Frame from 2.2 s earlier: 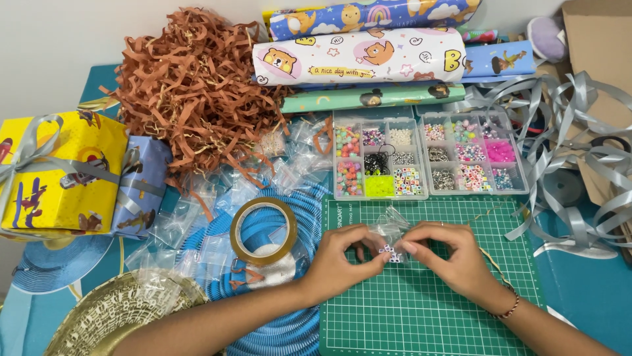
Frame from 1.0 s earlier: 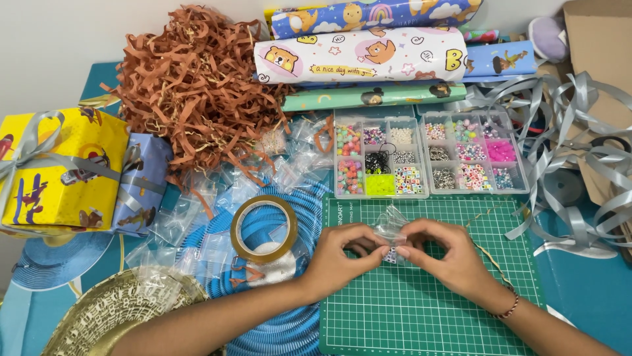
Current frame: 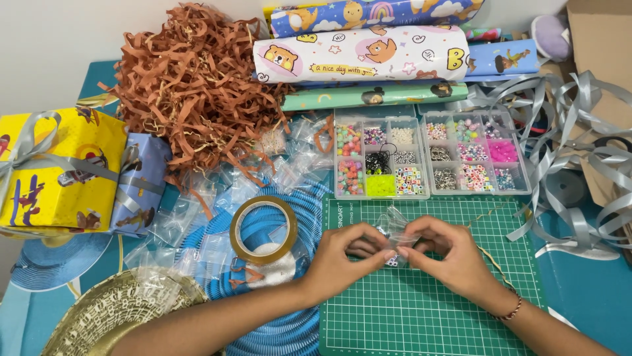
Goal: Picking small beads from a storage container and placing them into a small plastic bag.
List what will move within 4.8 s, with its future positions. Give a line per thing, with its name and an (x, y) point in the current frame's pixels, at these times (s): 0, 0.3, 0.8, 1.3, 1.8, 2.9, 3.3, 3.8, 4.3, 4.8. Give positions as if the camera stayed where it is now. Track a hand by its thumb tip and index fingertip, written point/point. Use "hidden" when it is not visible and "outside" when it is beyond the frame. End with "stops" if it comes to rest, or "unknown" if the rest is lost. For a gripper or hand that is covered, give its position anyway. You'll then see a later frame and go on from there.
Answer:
small clear bag of white cube beads: (394, 251) (391, 250) (393, 247) (396, 248) (394, 245) (397, 247) (396, 255) (399, 284) stops
left hand: (393, 257)/(389, 246) (393, 262)/(391, 254) (394, 260)/(394, 250) (395, 259)/(393, 251) (394, 260)/(389, 255) (397, 271)/(398, 249) (400, 278)/(406, 250) (396, 304)/(410, 270) (397, 308)/(409, 276) (395, 310)/(407, 275)
right hand: (400, 254)/(400, 240) (397, 258)/(398, 242) (400, 258)/(401, 237) (402, 253)/(404, 228) (410, 248)/(417, 222) (414, 245)/(412, 231) (411, 252)/(404, 243) (408, 278)/(402, 279) (446, 252)/(427, 233) (502, 164)/(506, 155)

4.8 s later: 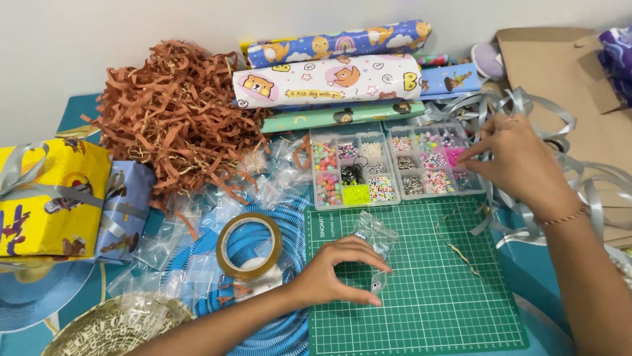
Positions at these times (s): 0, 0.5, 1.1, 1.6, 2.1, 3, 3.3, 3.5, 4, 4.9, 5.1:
small clear bag of white cube beads: (378, 282) (380, 281) (380, 276) (377, 273) (374, 258) (377, 259) (378, 264) (379, 263) (405, 265) stops
small clear zip bag for pearl beads: hidden hidden hidden hidden hidden hidden hidden hidden hidden (305, 181) (342, 212)
left hand: (379, 305)/(388, 271) (382, 301)/(390, 270) (379, 300)/(385, 260) (377, 295)/(381, 257) (380, 279)/(385, 256) (372, 256)/(379, 250) (370, 257)/(376, 255) (372, 258)/(378, 255) (345, 240)/(343, 225) (311, 185)/(311, 178) (329, 205)/(352, 205)
right hand: (461, 167)/(464, 160) (449, 169)/(448, 167) (395, 260)/(384, 257) (384, 271)/(376, 275) (380, 255)/(377, 249) (380, 253)/(371, 228) (378, 261)/(365, 238) (384, 259)/(368, 239) (407, 250)/(399, 237) (402, 240)/(396, 227) (364, 262)/(351, 248)

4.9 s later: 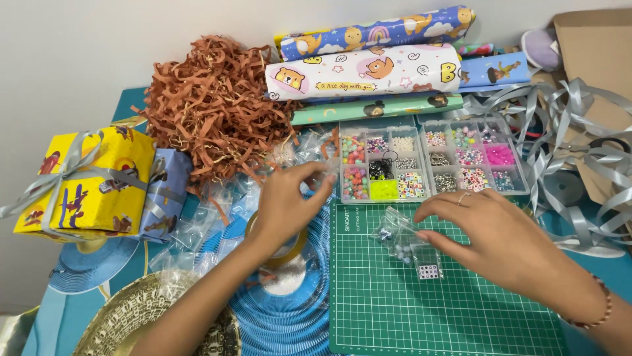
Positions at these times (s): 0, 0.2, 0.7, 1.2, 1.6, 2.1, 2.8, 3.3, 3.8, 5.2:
small clear zip bag for pearl beads: (326, 173) (359, 206) (379, 236) (392, 253) (398, 267) (395, 259) (387, 263) (385, 258) (379, 253) (392, 259)
left hand: (331, 177)/(332, 171) (346, 198)/(370, 199) (369, 218)/(373, 219) (398, 284)/(398, 227) (403, 285)/(402, 251) (396, 276)/(401, 249) (393, 276)/(397, 258) (394, 271)/(398, 253) (394, 274)/(391, 244) (397, 272)/(401, 246)
right hand: (422, 239)/(417, 225) (380, 258)/(368, 243) (387, 245)/(392, 273) (405, 260)/(431, 284) (400, 273)/(436, 290) (431, 268)/(410, 268) (402, 299)/(401, 276) (400, 292)/(396, 269) (398, 272)/(391, 259) (500, 120)/(492, 129)

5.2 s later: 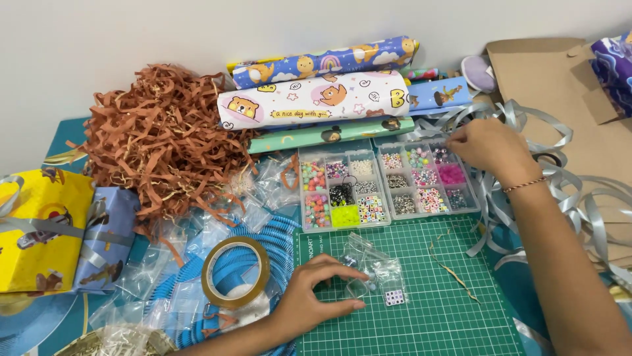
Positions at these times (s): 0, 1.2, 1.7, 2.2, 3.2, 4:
small clear zip bag for pearl beads: (357, 290) (353, 281) (347, 278) stops
left hand: (363, 304)/(365, 275) (357, 298)/(358, 266) (353, 296)/(354, 262) (353, 290)/(350, 260) (351, 289)/(343, 270) (352, 293)/(351, 263)
right hand: (450, 142)/(444, 150) (369, 167)/(359, 164) (365, 161)/(360, 165) (359, 159)/(358, 159) (346, 276)/(332, 274) (360, 176)/(354, 159)

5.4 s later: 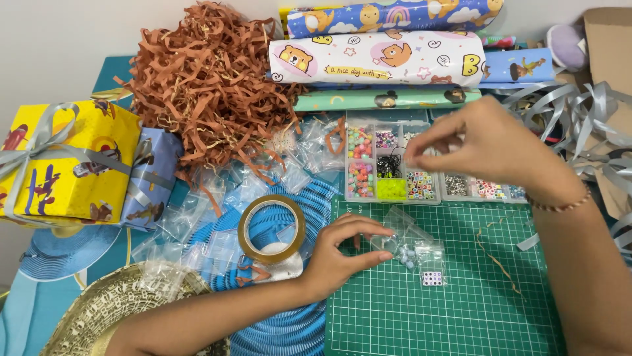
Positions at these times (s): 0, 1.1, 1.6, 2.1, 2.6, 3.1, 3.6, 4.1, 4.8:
right hand: (407, 165)/(404, 164) (385, 246)/(381, 243) (416, 138)/(408, 136) (413, 141)/(425, 150) (417, 135)/(424, 149) (421, 136)/(432, 139) (406, 179)/(399, 178) (387, 245)/(375, 245) (395, 239)/(392, 248)

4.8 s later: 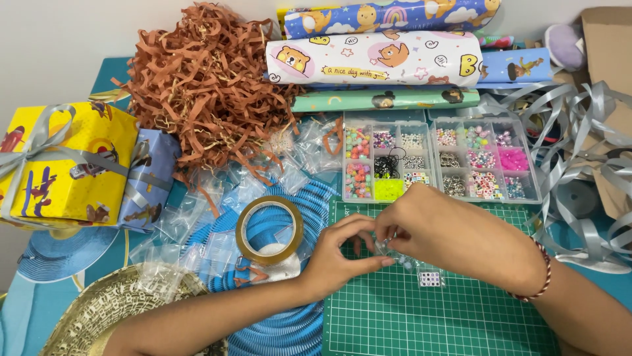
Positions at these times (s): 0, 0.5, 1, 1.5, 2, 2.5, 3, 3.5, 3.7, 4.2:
small clear zip bag for pearl beads: (383, 248) (382, 249) (359, 246) (340, 225) (364, 218) (362, 216) (362, 215) (363, 215) (363, 216) (367, 221)
left hand: (391, 262)/(386, 235) (392, 263)/(386, 240) (360, 255)/(371, 228) (336, 212)/(360, 200) (377, 232)/(370, 205) (372, 226)/(367, 202) (371, 225)/(368, 202) (371, 226)/(368, 203) (372, 227)/(368, 203) (375, 234)/(371, 208)
right hand: (391, 240)/(389, 248) (382, 233)/(395, 249) (362, 200)/(358, 198) (339, 255)/(329, 222) (379, 208)/(377, 209) (423, 130)/(417, 130) (403, 143)/(403, 142) (407, 138)/(414, 146) (406, 141)/(414, 147) (413, 136)/(414, 133)

